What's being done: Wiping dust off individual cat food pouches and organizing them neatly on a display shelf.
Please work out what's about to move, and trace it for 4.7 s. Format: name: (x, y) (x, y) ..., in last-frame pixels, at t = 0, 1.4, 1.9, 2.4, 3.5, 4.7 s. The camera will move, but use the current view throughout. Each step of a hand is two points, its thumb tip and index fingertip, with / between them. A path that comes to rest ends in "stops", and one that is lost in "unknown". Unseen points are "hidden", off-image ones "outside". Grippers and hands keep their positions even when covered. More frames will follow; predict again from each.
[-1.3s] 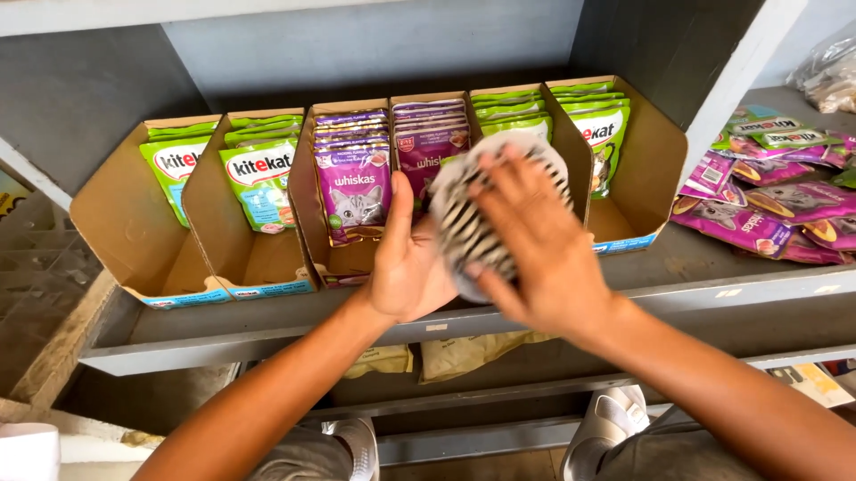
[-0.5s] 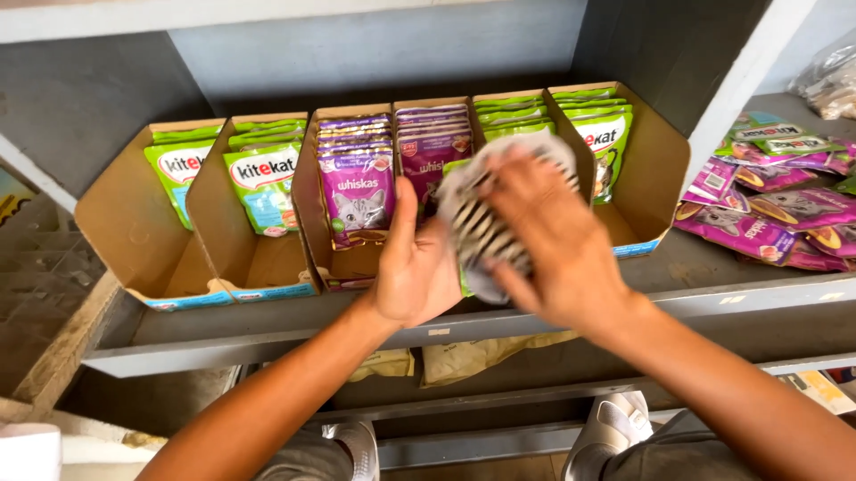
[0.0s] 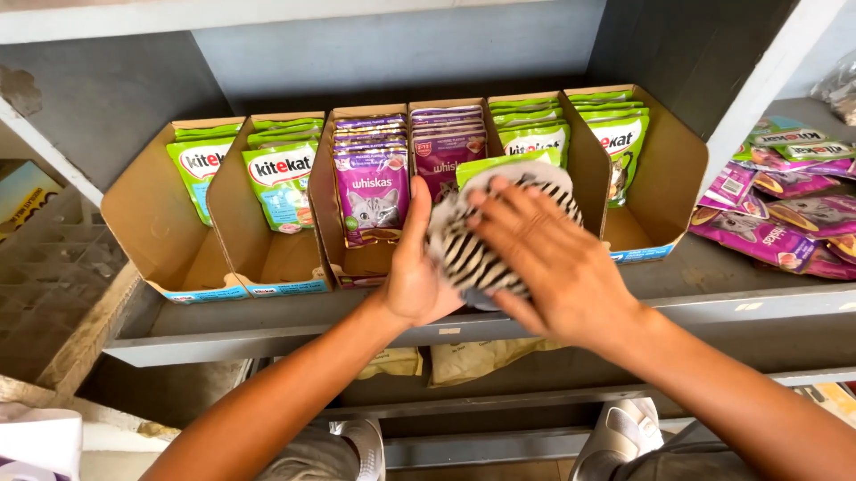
black-and-white striped cloth: (498, 234) (495, 247) (592, 233) (693, 154) (505, 228) (511, 221)
green Kitekat pouch: (506, 207) (484, 178) (528, 166) (499, 180) (509, 181) (506, 195)
left hand: (414, 187)/(513, 185) (413, 183)/(503, 152) (484, 200)/(493, 145) (464, 193)/(496, 171) (421, 193)/(499, 181) (428, 196)/(506, 178)
right hand: (481, 288)/(472, 216) (462, 299)/(497, 185) (567, 207)/(578, 226) (754, 160)/(733, 109) (477, 304)/(463, 218) (485, 279)/(488, 195)

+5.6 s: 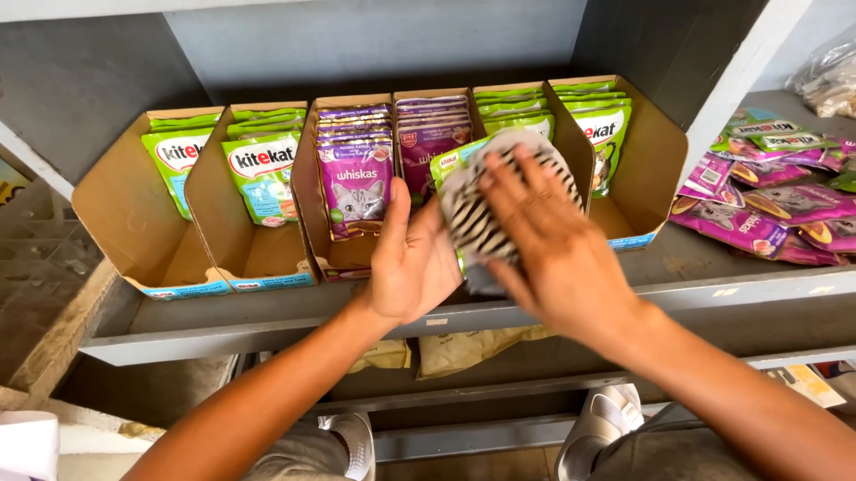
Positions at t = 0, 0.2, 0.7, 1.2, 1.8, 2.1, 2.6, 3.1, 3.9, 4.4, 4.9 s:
black-and-white striped cloth: (506, 207) (492, 213) (484, 231) (499, 217) (495, 229) (488, 231) (493, 232) (503, 229) (488, 244) (505, 229) (485, 247)
green Kitekat pouch: (479, 198) (489, 196) (492, 190) (483, 192) (474, 182) (473, 179) (498, 183) (460, 169) (479, 181) (443, 161) (436, 156)
left hand: (395, 188)/(494, 174) (408, 192)/(498, 171) (401, 189)/(494, 182) (399, 184)/(490, 164) (385, 178)/(479, 149) (381, 181)/(474, 155) (419, 185)/(495, 175) (411, 175)/(465, 144) (424, 188)/(485, 175) (386, 163)/(453, 134) (372, 167)/(433, 137)
right hand: (482, 260)/(490, 174) (480, 264)/(479, 182) (475, 296)/(456, 218) (485, 261)/(486, 186) (487, 272)/(484, 195) (481, 280)/(477, 198) (473, 306)/(454, 222) (490, 274)/(486, 189) (479, 313)/(450, 237) (490, 281)/(488, 197) (486, 312)/(455, 233)

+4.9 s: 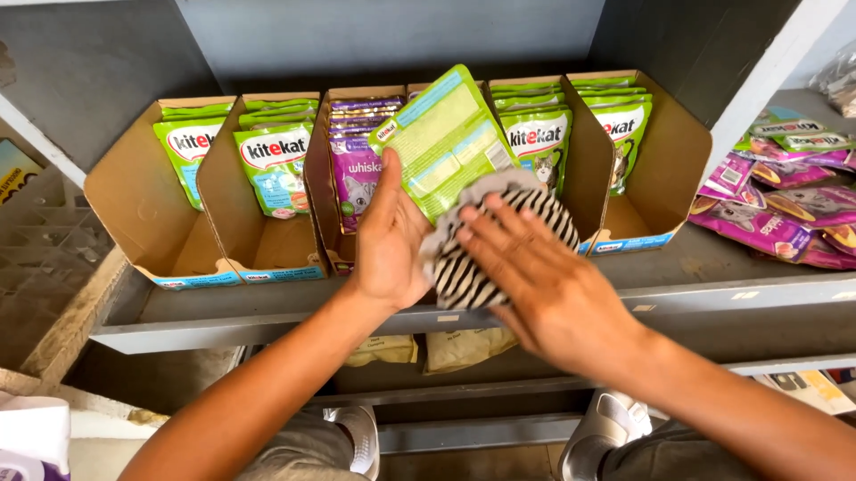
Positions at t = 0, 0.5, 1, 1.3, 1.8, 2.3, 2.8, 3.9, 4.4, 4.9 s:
black-and-white striped cloth: (495, 243) (503, 244) (520, 226) (518, 224) (557, 191) (530, 257) (481, 243) (503, 210) (319, 277) (209, 287)
green Kitekat pouch: (447, 150) (441, 151) (438, 149) (435, 144) (448, 163) (478, 181) (517, 178) (433, 156) (108, 97) (209, 142)
left hand: (383, 160)/(444, 131) (376, 158)/(435, 127) (380, 155)/(441, 120) (376, 151)/(438, 115) (392, 159)/(455, 123) (399, 173)/(504, 158) (416, 198)/(519, 185) (353, 163)/(385, 65) (21, 73)/(39, 57) (139, 78)/(154, 86)
right hand: (495, 308)/(465, 228) (494, 309)/(474, 230) (506, 287)/(492, 206) (505, 285)/(488, 202) (555, 243)/(553, 154) (537, 294)/(524, 223) (462, 314)/(449, 222) (471, 221)/(447, 147) (311, 300)/(318, 290) (241, 312)/(188, 250)

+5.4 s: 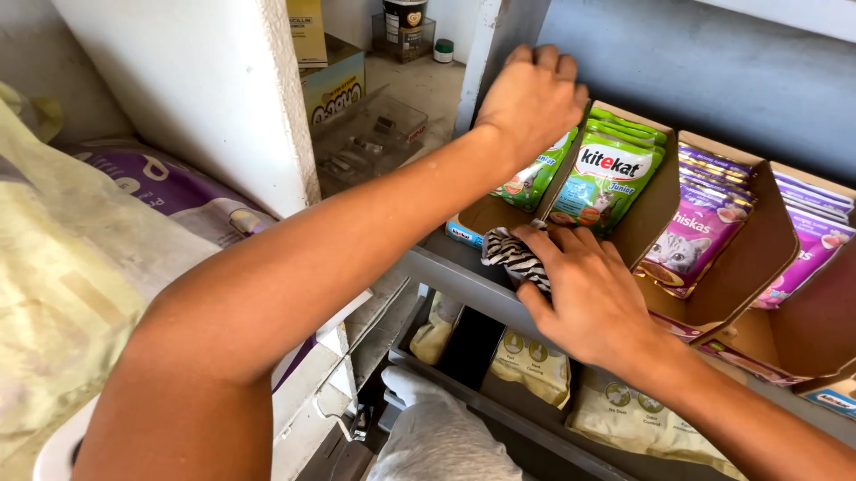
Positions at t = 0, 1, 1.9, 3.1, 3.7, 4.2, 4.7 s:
black-and-white striped cloth: (515, 257) (622, 352) hidden outside outside outside outside
green Kitekat pouch: (538, 167) (580, 154) stops
left hand: (549, 99)/(547, 88) (555, 160)/(527, 156) outside outside outside outside outside
right hand: (531, 287)/(524, 230) (625, 387)/(656, 346) outside outside outside outside outside

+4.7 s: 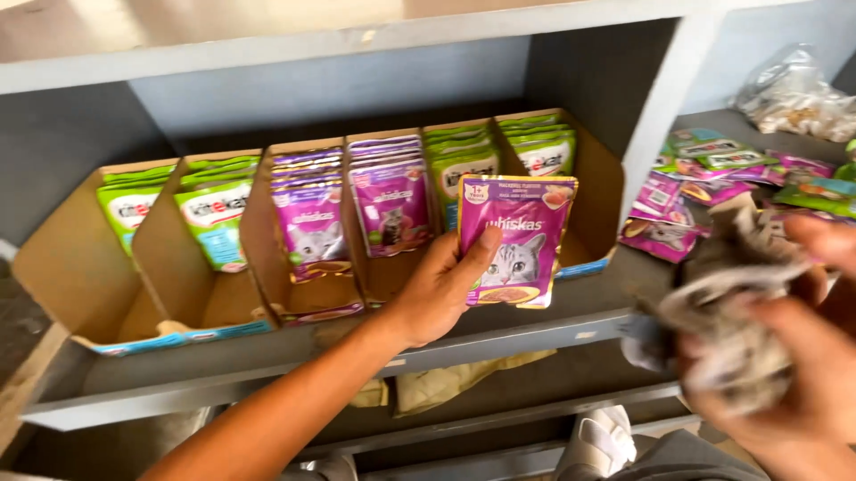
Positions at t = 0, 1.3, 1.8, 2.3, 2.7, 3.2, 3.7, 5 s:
black-and-white striped cloth: (729, 305) (439, 273) (466, 236) (441, 272) (441, 261) (455, 262) (468, 238) (468, 237)
purple Whiskas pouch: (514, 240) (426, 215) (417, 264) (435, 227) (425, 229) (417, 223) (407, 241) (413, 248)
left hand: (490, 237)/(493, 272) (358, 239)/(447, 224) (362, 245)/(465, 209) (355, 241)/(452, 225) (361, 245)/(439, 213) (360, 248)/(450, 220) (397, 260)/(437, 227) (366, 240)/(442, 200)
right hand: (748, 320)/(795, 217) (425, 340)/(418, 261) (455, 284)/(451, 206) (429, 340)/(403, 262) (433, 317)/(420, 239) (436, 327)/(430, 254) (459, 291)/(450, 219) (466, 287)/(449, 218)

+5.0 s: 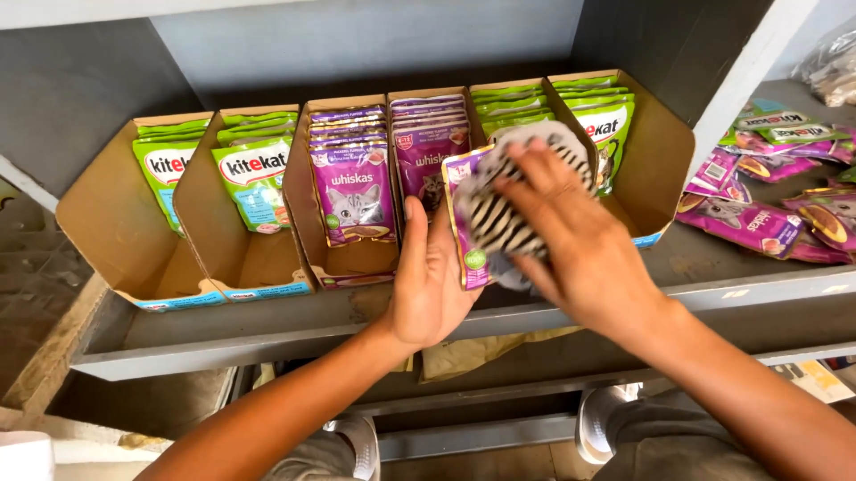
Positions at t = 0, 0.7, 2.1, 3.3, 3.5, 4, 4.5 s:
black-and-white striped cloth: (522, 203) (525, 197) (505, 233) (492, 252) (519, 213) (501, 224) (499, 245)
purple Whiskas pouch: (484, 214) (486, 217) (475, 199) (487, 187) (488, 199) (513, 189) (511, 194)
left hand: (408, 204)/(490, 161) (411, 199)/(501, 167) (456, 229)/(476, 183) (401, 202)/(477, 180) (410, 205)/(495, 178) (414, 213)/(490, 181) (425, 211)/(507, 200)
right hand: (515, 258)/(503, 181) (505, 253)/(506, 165) (506, 275)/(497, 201) (495, 317)/(465, 240) (504, 277)/(495, 191) (502, 283)/(479, 203) (488, 306)/(462, 236)

